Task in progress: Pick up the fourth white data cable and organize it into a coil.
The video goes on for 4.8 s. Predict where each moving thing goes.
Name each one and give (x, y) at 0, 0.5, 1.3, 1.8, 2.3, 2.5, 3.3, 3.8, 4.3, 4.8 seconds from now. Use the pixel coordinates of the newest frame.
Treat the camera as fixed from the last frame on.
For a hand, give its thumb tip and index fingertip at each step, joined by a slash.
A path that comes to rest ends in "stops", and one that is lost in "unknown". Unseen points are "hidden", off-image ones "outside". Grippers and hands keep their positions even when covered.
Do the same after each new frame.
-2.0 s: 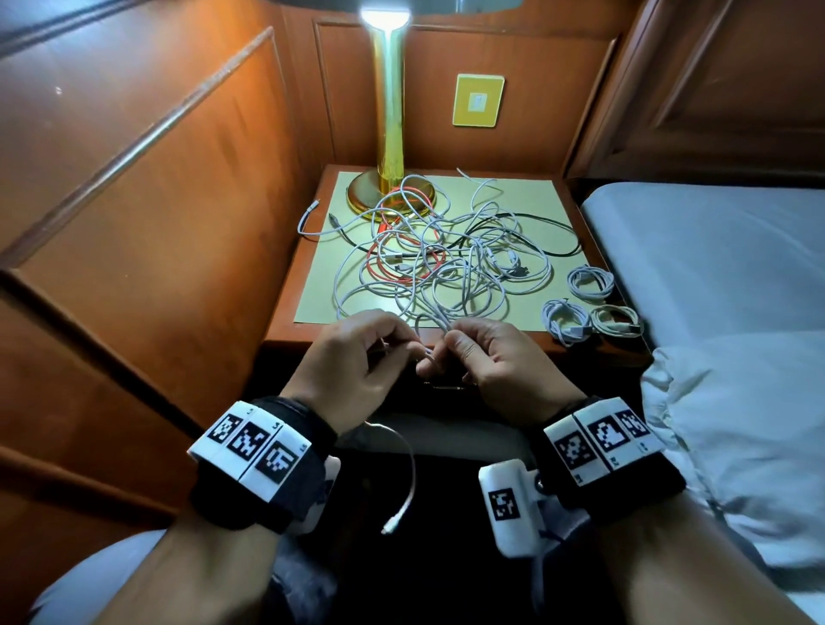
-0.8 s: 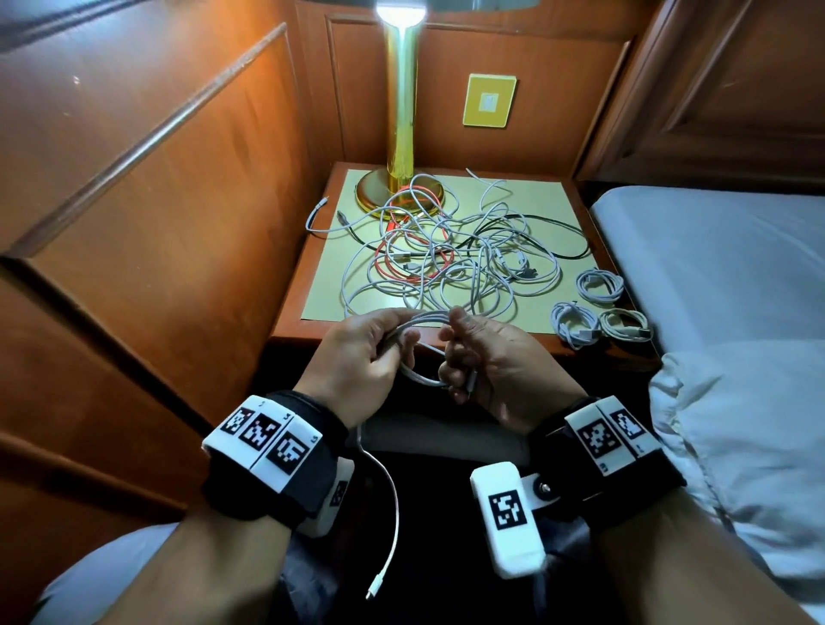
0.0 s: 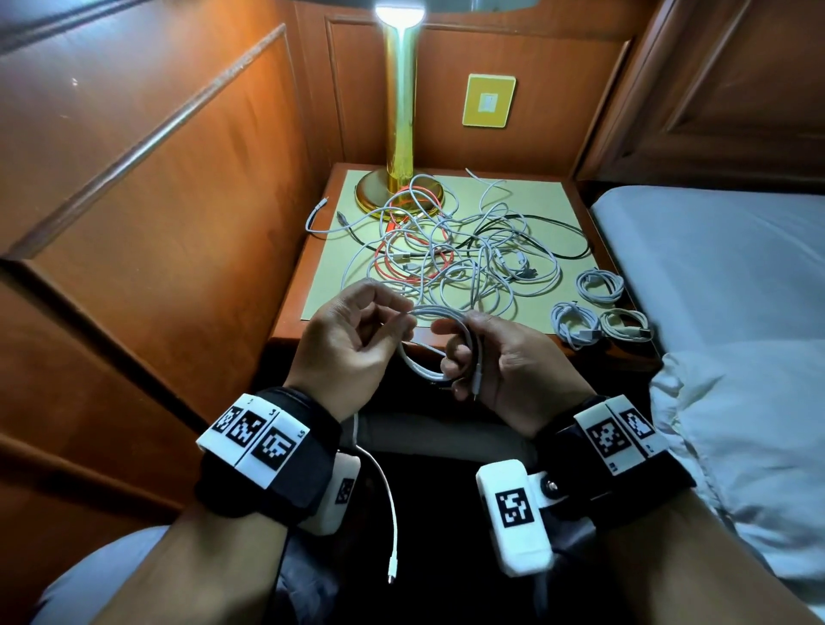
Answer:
white data cable: (438, 344) (428, 335) (436, 334) (431, 343) (471, 317) (503, 306) (475, 374) (447, 391) (433, 370) (425, 374)
left hand: (408, 321)/(408, 313) (399, 312)/(396, 310) (399, 322)/(401, 316) (408, 316)/(406, 319) (396, 310)/(413, 295) (362, 306)/(380, 289) (459, 387)/(425, 382) (409, 352)/(407, 344) (440, 375)/(415, 334) (404, 355)/(413, 335)
right hand: (468, 312)/(434, 332) (466, 319)/(446, 330) (453, 325)/(437, 322) (449, 331)/(441, 330) (513, 280)/(520, 309) (559, 271)/(560, 290) (486, 333)/(470, 375) (487, 340)/(501, 385) (467, 316)/(478, 358) (433, 330)/(428, 351)

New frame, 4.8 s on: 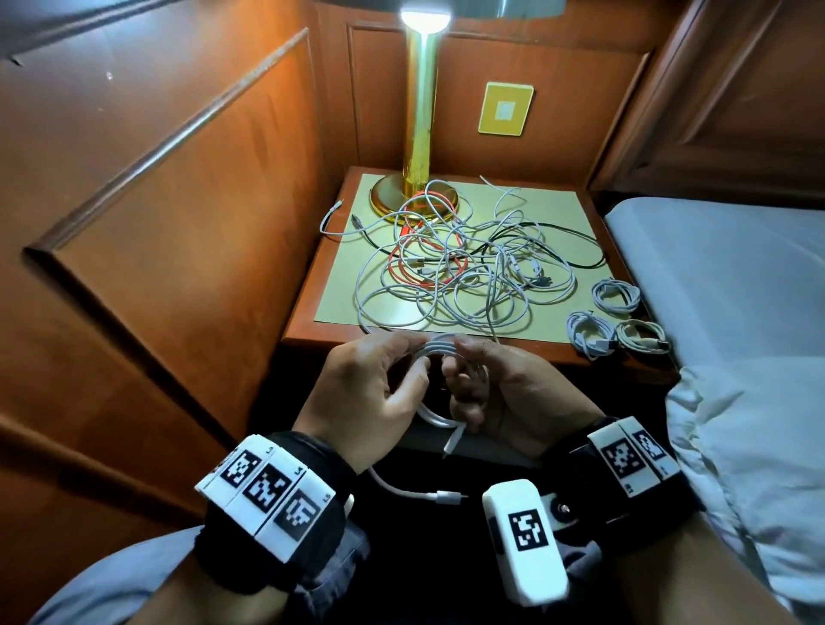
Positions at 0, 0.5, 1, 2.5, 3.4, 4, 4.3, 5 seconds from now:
white data cable: (445, 379) (477, 351) (453, 361) (430, 368) (430, 371) (449, 354) (449, 352) (479, 336)
left hand: (425, 359)/(433, 339) (420, 342)/(427, 331) (377, 323)/(392, 333) (418, 363)/(388, 294) (441, 363)/(401, 304) (441, 364)/(413, 353) (443, 373)/(415, 368) (460, 398)/(436, 365)
right hand: (454, 335)/(449, 355) (509, 305)/(525, 343) (486, 319)/(508, 352) (453, 326)/(477, 369) (450, 313)/(421, 350) (483, 299)/(487, 354) (476, 313)/(478, 347) (517, 294)/(518, 329)

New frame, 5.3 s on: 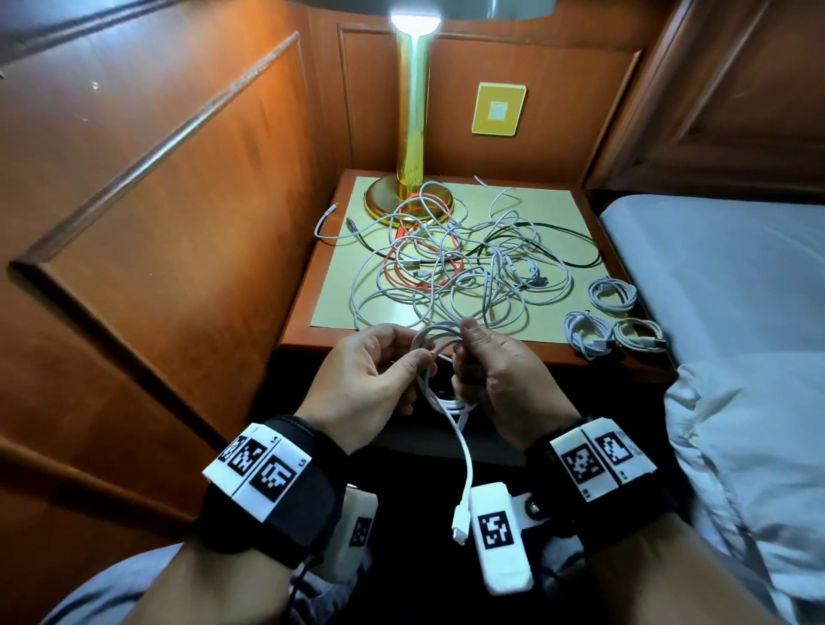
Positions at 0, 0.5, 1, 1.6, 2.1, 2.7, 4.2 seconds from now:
white data cable: (441, 366) (419, 353) (413, 344) (403, 332) (422, 345) (420, 343) (427, 369)
left hand: (427, 351)/(428, 347) (381, 322)/(404, 342) (374, 310)/(390, 344) (369, 309)/(387, 336) (417, 334)/(418, 352) (407, 339)/(394, 327) (404, 334)/(397, 337)
right hand: (464, 319)/(463, 353) (447, 334)/(446, 315) (444, 343)/(451, 330) (447, 329)/(431, 321) (458, 325)/(461, 318) (436, 348)/(439, 336) (436, 344)/(430, 356)

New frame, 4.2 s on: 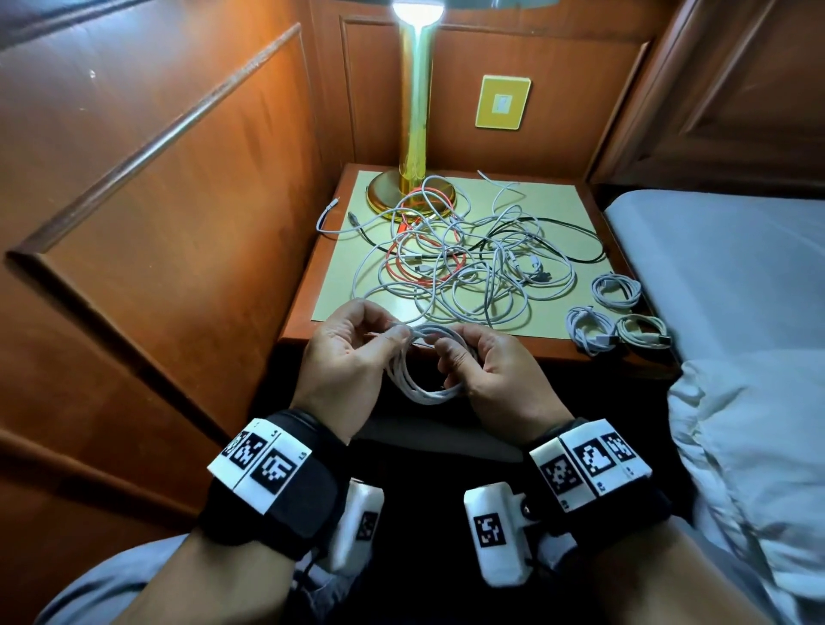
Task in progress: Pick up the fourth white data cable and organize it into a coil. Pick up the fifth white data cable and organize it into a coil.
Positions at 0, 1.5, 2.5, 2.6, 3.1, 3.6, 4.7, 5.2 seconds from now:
white data cable: (428, 363) (426, 358) (533, 483) (582, 488) (644, 349) (587, 284) (660, 284) (629, 259)
left hand: (404, 329)/(397, 332) (394, 293)/(385, 311) (465, 391)/(504, 425) (502, 386)/(561, 430) (602, 276)/(640, 311) (560, 251)/(572, 261) (539, 287)/(540, 281) (518, 287)/(501, 280)
right hand: (437, 339)/(430, 351) (437, 333)/(428, 336) (584, 467)/(581, 476) (658, 471)/(637, 461) (716, 330)/(686, 331) (627, 269)/(615, 259) (693, 284)/(686, 295) (649, 256)/(647, 268)

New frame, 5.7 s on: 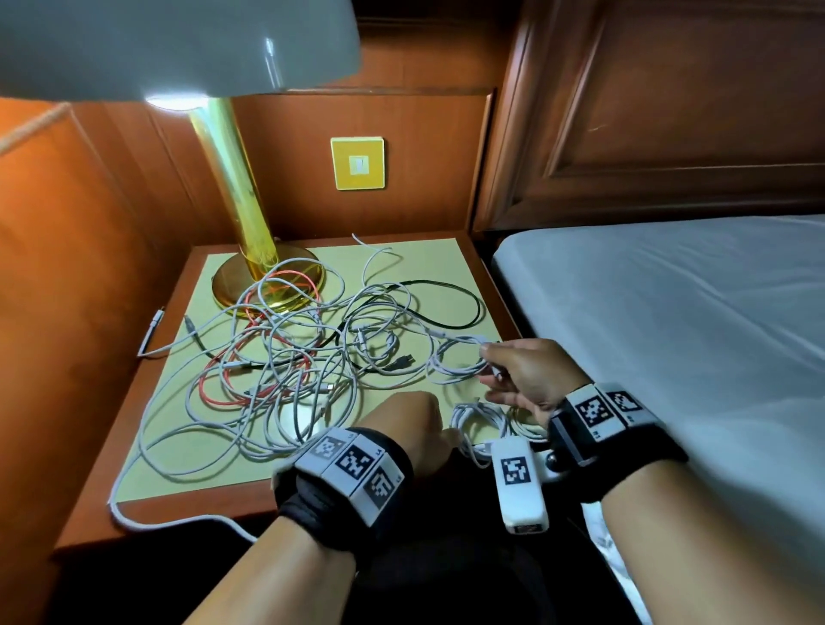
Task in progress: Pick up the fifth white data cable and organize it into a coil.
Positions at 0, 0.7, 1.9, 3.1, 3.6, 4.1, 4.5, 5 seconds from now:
white data cable: (462, 358) (474, 365) (470, 373) stops
white data cable: (181, 521) (194, 519) (184, 521) (298, 535) (160, 410) (209, 416) (231, 413) (168, 403)
coiled white cable: hidden hidden (521, 350) (521, 377) stops
left hand: (461, 427)/(433, 434) (448, 420)/(429, 416) (484, 450)/(457, 417) (273, 554)/(267, 545) (211, 456)/(132, 362) (192, 434)/(192, 412) (170, 437)/(193, 409) (81, 374)/(120, 358)
right hand: (477, 350)/(481, 357) (483, 351)/(488, 362) (523, 363)/(520, 365) (318, 504)/(340, 491) (214, 410)/(197, 409) (258, 385)/(240, 366) (282, 405)/(270, 392) (249, 402)/(246, 389)

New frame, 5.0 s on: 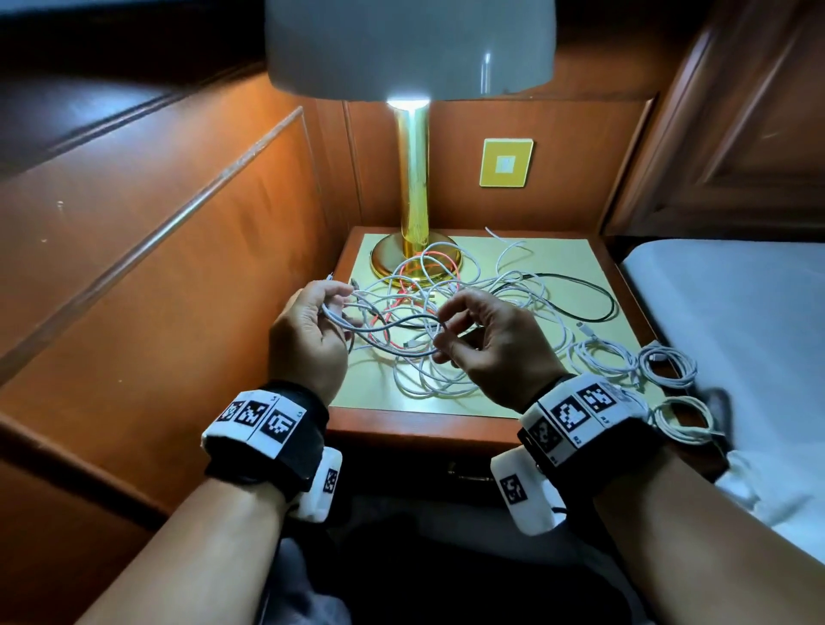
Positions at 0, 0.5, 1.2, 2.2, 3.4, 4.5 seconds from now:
white data cable: (383, 326) (381, 327) (434, 338) (441, 289) (488, 342) (559, 231)
left hand: (333, 294)/(353, 289) (319, 304)/(335, 259) (392, 344)/(441, 321) (309, 297)/(318, 301) (457, 344)/(457, 281) (473, 334)/(465, 347)
right hand: (438, 337)/(440, 325) (430, 339)/(438, 332) (443, 350)/(429, 339) (522, 277)/(514, 274) (495, 297)/(480, 301) (614, 232)/(626, 229)

